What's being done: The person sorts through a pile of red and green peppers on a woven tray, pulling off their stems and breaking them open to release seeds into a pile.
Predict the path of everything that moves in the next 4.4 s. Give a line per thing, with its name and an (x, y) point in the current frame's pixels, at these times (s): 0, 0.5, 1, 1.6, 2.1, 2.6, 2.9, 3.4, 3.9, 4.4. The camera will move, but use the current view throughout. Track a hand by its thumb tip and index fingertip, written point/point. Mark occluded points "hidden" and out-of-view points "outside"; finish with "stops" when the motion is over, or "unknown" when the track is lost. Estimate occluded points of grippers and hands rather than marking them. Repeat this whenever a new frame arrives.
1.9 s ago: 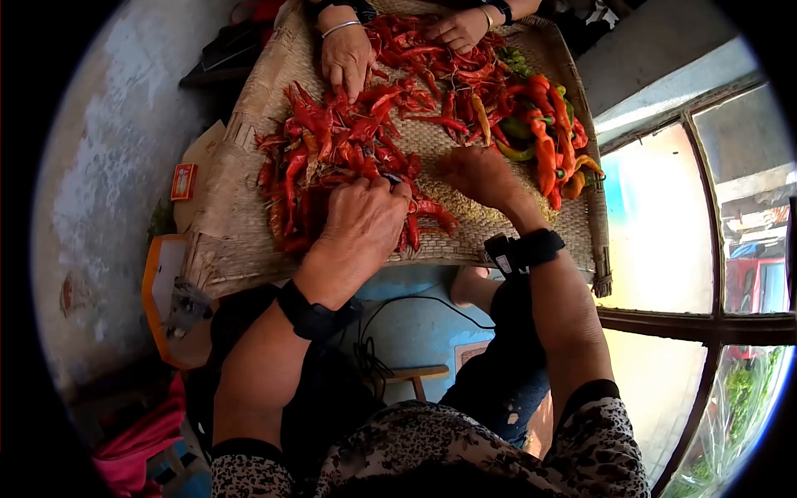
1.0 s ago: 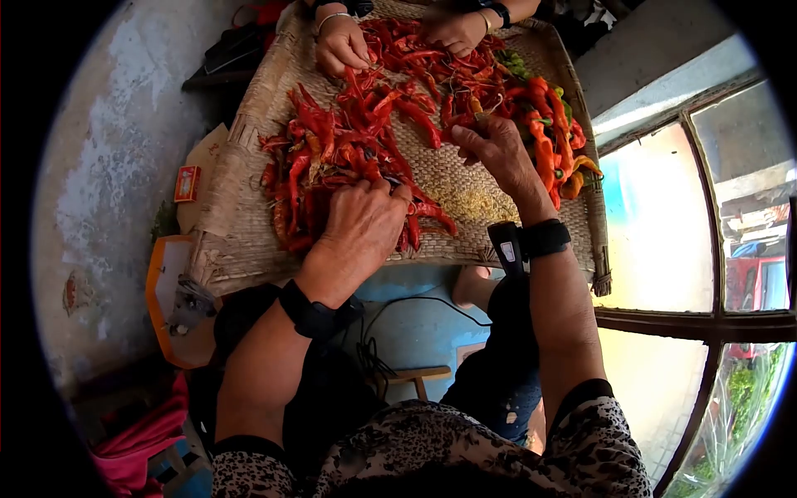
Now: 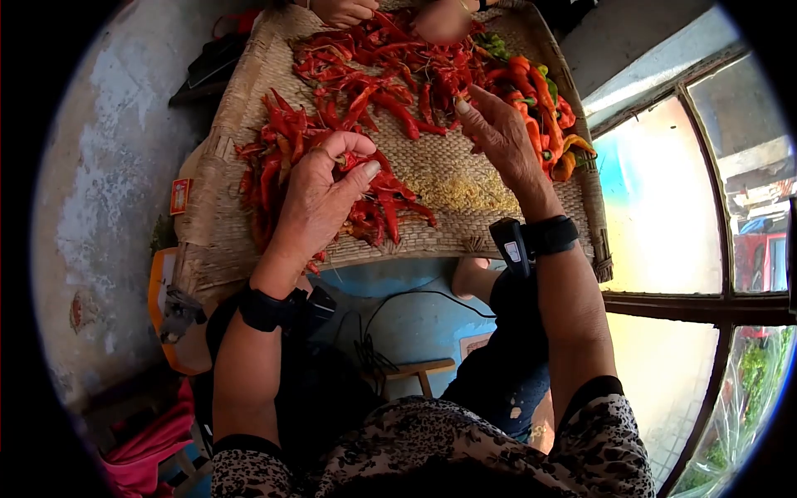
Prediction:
broad dried red chili: (356, 162) (423, 82) hidden hidden hidden hidden hidden hidden hidden hidden
large dried red chili: hidden hidden hidden hidden hidden hidden (391, 150) (406, 138) (421, 107) hidden
left hand: (377, 160)/(370, 152) (376, 183)/(371, 175) (376, 173)/(377, 165) (400, 230)/(395, 206) (376, 182)/(369, 177) (345, 150)/(343, 134) (346, 155)/(341, 137) (365, 171)/(367, 150) (366, 180)/(374, 159) (371, 168)/(375, 146)
right hand: (458, 102)/(470, 90) (430, 104)/(426, 98) (396, 182)/(392, 164) (400, 186)/(406, 175) (471, 81)/(485, 72) (382, 165)/(399, 158) (418, 158)/(424, 149) (421, 162)/(427, 165) (438, 134)/(435, 137) (405, 179)/(409, 175)

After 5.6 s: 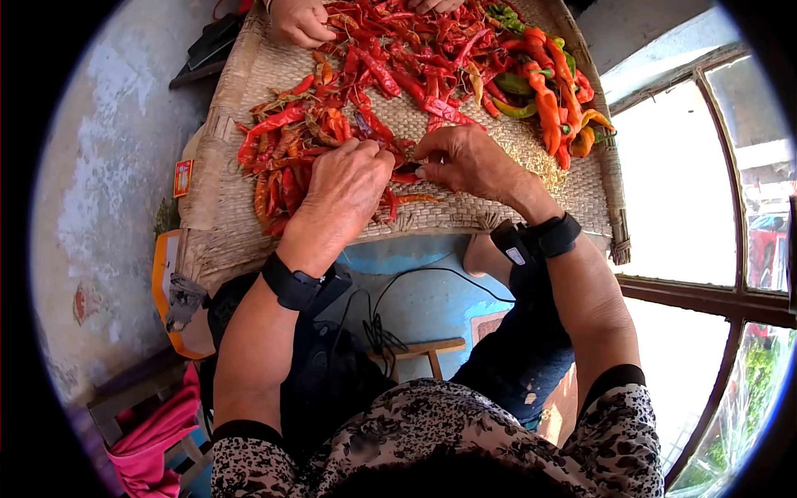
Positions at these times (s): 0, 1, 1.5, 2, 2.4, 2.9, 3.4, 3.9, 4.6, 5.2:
small dark chili: (407, 167) (406, 169) (440, 114) hidden hidden hidden hidden hidden hidden hidden
wrinkled red chili: hidden hidden (381, 161) (384, 160) (405, 146) hidden hidden hidden hidden hidden
dark maroon chili: hidden hidden hidden hidden hidden (381, 131) (381, 131) (381, 131) (399, 116) (417, 132)
left hand: (377, 166)/(373, 165) (360, 155)/(364, 150) (343, 152)/(349, 144) (360, 147)/(359, 141) (380, 192)/(379, 173) (382, 189)/(390, 177) (381, 136)/(384, 108) (371, 149)/(369, 139) (361, 162)/(357, 151) (374, 152)/(367, 140)
right hand: (422, 169)/(421, 154) (421, 171)/(419, 158) (461, 112)/(458, 105) (387, 169)/(386, 151) (418, 147)/(428, 146) (429, 126)/(431, 100) (386, 167)/(384, 154) (410, 95)/(416, 84) (429, 128)/(429, 125) (432, 142)/(434, 141)

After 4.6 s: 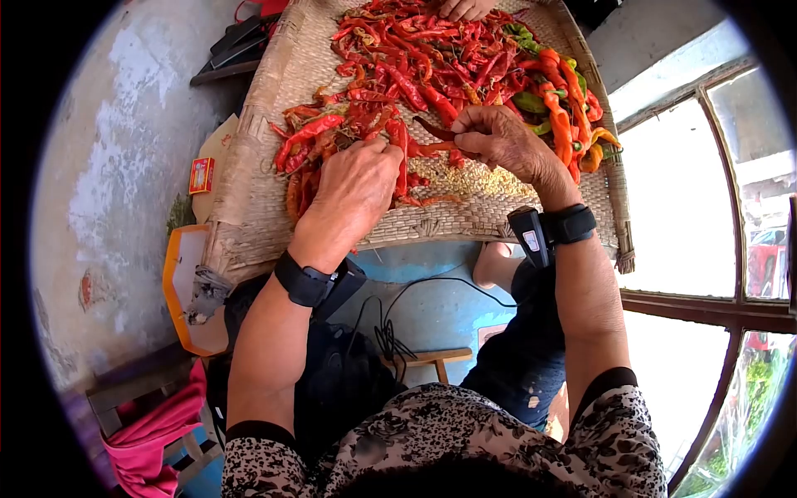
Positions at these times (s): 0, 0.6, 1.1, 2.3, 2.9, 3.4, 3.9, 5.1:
dark maroon chili: (435, 128) (455, 143) hidden hidden hidden hidden hidden hidden
left hand: (391, 169)/(388, 159) (404, 161)/(398, 149) (414, 129)/(402, 126) (406, 196)/(411, 174) (401, 160)/(397, 152) (392, 135)/(386, 90) (397, 147)/(395, 102) (381, 123)/(375, 94)
right hand: (456, 141)/(456, 139) (463, 154)/(462, 153) (412, 159)/(416, 150) (439, 139)/(444, 138) (413, 171)/(412, 161) (452, 105)/(444, 124) (454, 129)/(453, 111) (411, 161)/(415, 154)

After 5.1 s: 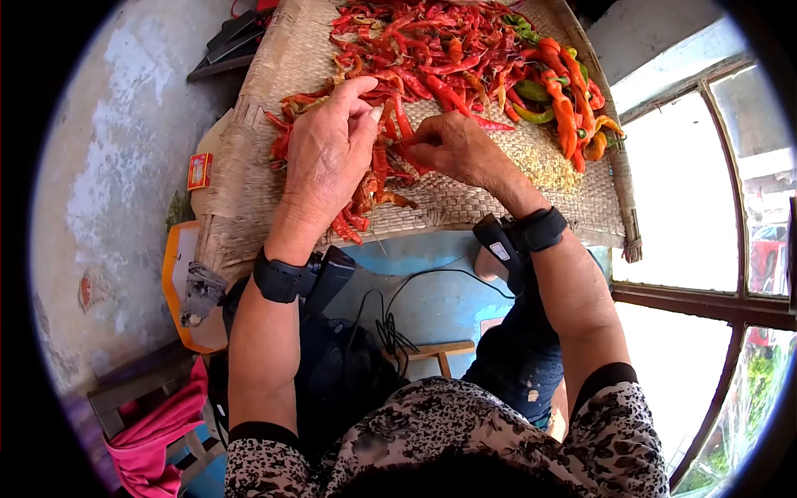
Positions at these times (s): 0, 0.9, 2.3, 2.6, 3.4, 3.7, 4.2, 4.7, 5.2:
slender red chili: hidden hidden hidden (406, 145) (457, 81) (471, 79) (471, 79) hidden hidden
long red chili: hidden hidden hidden hidden hidden hidden (422, 115) (469, 82) hidden
left hand: (380, 110)/(373, 81) (386, 120)/(384, 95) (376, 153)/(381, 122) (383, 142)/(381, 137) (369, 109)/(367, 88) (372, 114)/(371, 93) (376, 115)/(374, 98) (392, 136)/(392, 123) (399, 158)/(395, 145)
right hand: (412, 150)/(416, 142) (435, 122)/(439, 110) (399, 151)/(392, 133) (409, 160)/(412, 139) (457, 95)/(459, 75) (405, 160)/(384, 144) (448, 144)/(449, 141) (411, 150)/(401, 120) (470, 66)/(477, 49)

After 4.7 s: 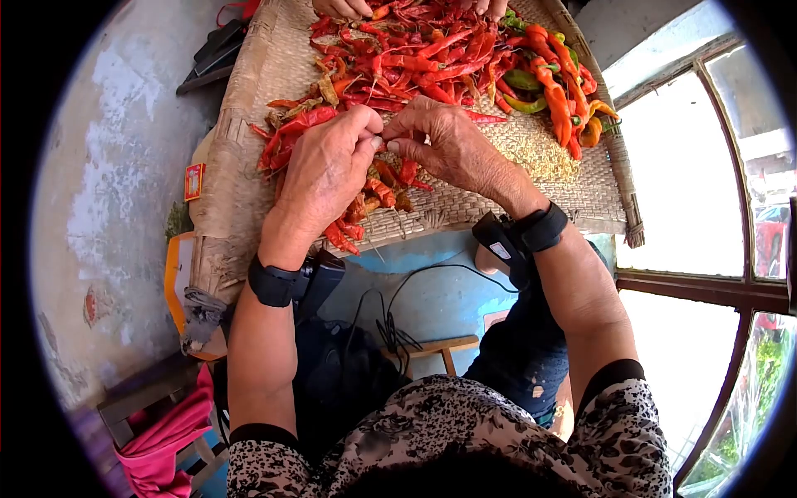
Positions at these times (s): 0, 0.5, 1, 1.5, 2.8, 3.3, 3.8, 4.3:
shriveled orange chili: hidden hidden hidden hidden hidden hidden (390, 137) (406, 132)
left hand: (372, 135)/(371, 122) (380, 157)/(375, 144) (375, 194)/(388, 179) (381, 145)/(382, 126) (362, 144)/(363, 129) (353, 176)/(356, 172) (374, 204)/(365, 178) (372, 182)/(365, 165)
right hand: (393, 147)/(381, 118) (448, 57)/(455, 38) (417, 169)/(406, 162) (421, 175)/(406, 166) (404, 111)/(416, 120) (391, 179)/(394, 165) (406, 152)/(407, 147) (424, 138)/(428, 138)

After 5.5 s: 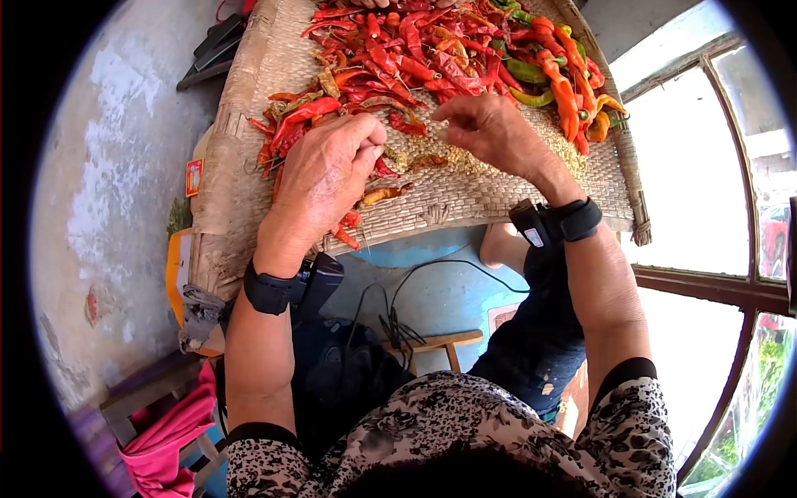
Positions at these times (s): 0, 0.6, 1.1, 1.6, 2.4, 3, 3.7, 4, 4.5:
brownish orange chili: hidden (379, 164) (376, 159) (499, 30) hidden hidden hidden hidden hidden
thin yellow-orange chili: (384, 194) (384, 194) (384, 194) (384, 194) (456, 55) hidden hidden hidden hidden
left hand: (373, 146)/(371, 134) (366, 122)/(367, 105) (373, 124)/(373, 112) (359, 118)/(363, 108) (358, 119)/(355, 115) (335, 97)/(335, 87) (381, 181)/(385, 142) (378, 173)/(380, 159) (376, 174)/(380, 160)
right hand: (443, 130)/(440, 109) (472, 65)/(476, 53) (384, 175)/(394, 165) (509, 40)/(487, 45) (470, 61)/(472, 48) (369, 154)/(368, 98) (421, 159)/(403, 135) (433, 120)/(418, 102) (415, 175)/(395, 143)

